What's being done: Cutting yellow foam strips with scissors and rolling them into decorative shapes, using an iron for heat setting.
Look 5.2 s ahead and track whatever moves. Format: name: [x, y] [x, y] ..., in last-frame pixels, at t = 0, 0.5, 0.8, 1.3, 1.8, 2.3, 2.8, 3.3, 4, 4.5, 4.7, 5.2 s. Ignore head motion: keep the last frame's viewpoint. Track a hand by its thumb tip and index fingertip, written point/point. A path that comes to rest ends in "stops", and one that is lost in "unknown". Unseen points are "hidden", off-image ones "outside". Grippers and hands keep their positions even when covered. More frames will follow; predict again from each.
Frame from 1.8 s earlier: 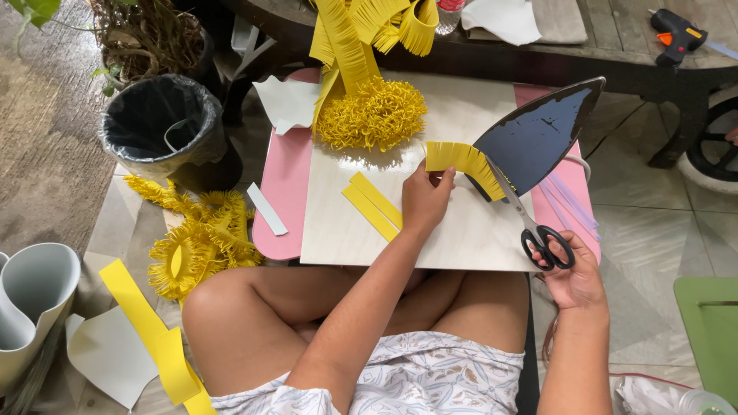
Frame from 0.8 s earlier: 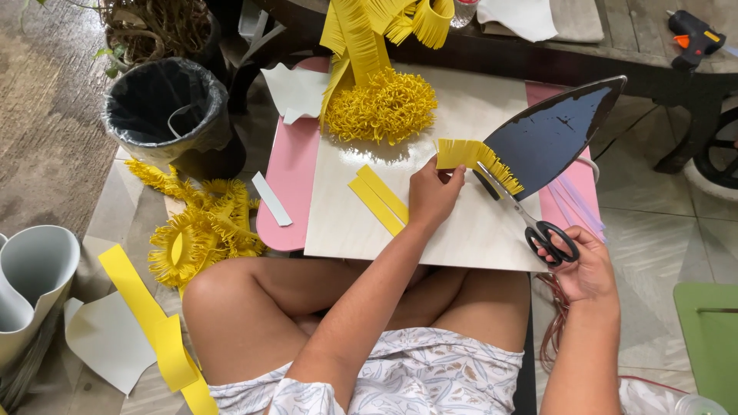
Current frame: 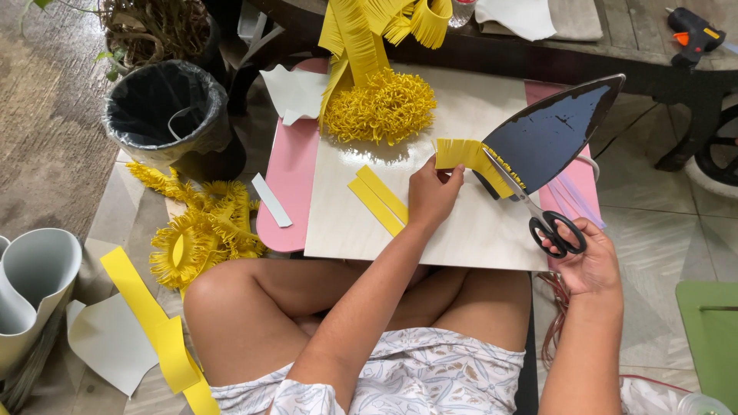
right hand: [561, 226]/[572, 236] [566, 225]/[576, 232] [567, 227]/[574, 231] [568, 225]/[571, 226] [565, 240]/[573, 246] [564, 237]/[574, 248] [571, 234]/[579, 243] [566, 238]/[571, 245] [558, 242]/[565, 246] [555, 241]/[562, 245] [555, 240]/[562, 245] [562, 234]/[572, 243]

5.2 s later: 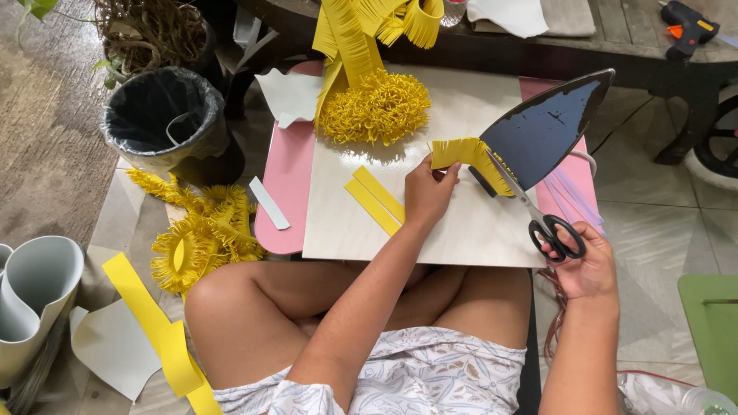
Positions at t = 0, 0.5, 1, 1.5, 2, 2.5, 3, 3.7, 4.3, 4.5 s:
fringed yellow foam strip: [476, 153] [477, 152] [476, 152] [477, 154] [416, 148] [396, 164] [413, 187] [390, 180] [385, 186] [384, 183]
black-handled scissors: [535, 213] [529, 220] [531, 221] [535, 217] [497, 243] [421, 235] hidden hidden [398, 246] [398, 246]
left hand: [458, 165]/[450, 159] [458, 165]/[451, 162] [458, 164]/[450, 161] [457, 164]/[450, 162] [400, 154]/[391, 152] [381, 176]/[373, 172] [393, 194]/[386, 188] [383, 193]/[385, 201] [403, 209]/[394, 227] [400, 210]/[392, 227]
right hand: [561, 231]/[571, 240] [558, 238]/[565, 248] [558, 240]/[564, 245] [561, 239]/[566, 249] [505, 267]/[512, 259] [435, 238]/[442, 240] [483, 206]/[410, 207] [418, 198]/[406, 225] [411, 219]/[414, 251] [417, 218]/[412, 249]

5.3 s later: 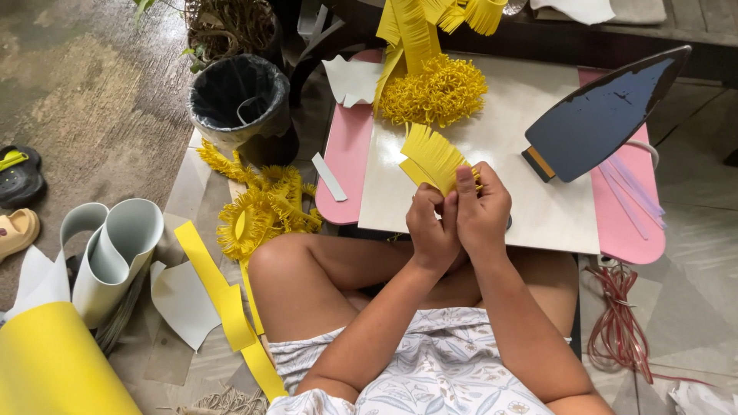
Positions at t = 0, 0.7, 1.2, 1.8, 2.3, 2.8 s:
fringed yellow foam strip: [444, 165] [441, 172] [438, 168] [437, 172] [429, 172] [427, 173]
left hand: [451, 192]/[442, 209] [453, 195]/[443, 213] [442, 191]/[436, 209] [446, 194]/[441, 212] [417, 182]/[418, 203] [437, 186]/[433, 198]
right hand: [464, 168]/[460, 194] [473, 165]/[462, 207] [507, 179]/[453, 182] [509, 171]/[466, 194] [524, 173]/[470, 191] [472, 180]/[443, 191]

